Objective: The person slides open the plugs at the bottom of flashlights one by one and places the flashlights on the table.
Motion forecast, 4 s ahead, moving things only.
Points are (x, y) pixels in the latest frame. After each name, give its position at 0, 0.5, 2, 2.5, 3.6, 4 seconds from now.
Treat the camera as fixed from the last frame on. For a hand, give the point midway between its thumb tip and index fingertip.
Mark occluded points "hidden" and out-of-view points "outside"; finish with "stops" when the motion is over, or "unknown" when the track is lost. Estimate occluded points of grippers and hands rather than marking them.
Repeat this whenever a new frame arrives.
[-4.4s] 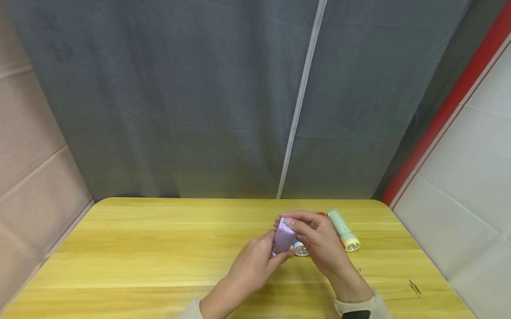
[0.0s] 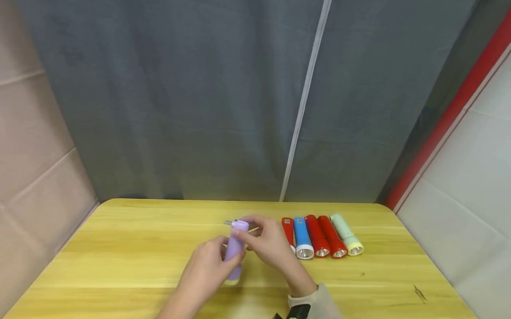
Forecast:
purple flashlight with yellow rim: (236, 252) (222, 256) (201, 265) (201, 266) (201, 266) hidden
left hand: (238, 255) (225, 257) (205, 261) (203, 260) (205, 244) (228, 233)
right hand: (233, 229) (228, 238) (204, 248) (201, 248) (221, 241) (247, 237)

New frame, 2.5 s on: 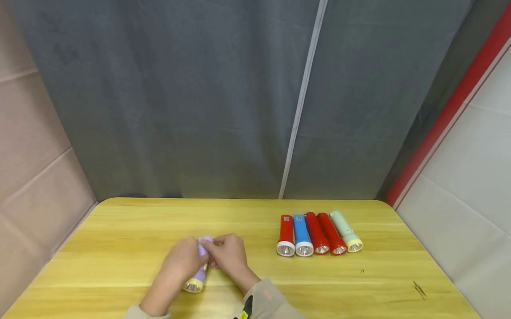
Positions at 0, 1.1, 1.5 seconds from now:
left hand: (202, 258) (204, 243) (227, 231)
right hand: (200, 246) (220, 239) (246, 234)

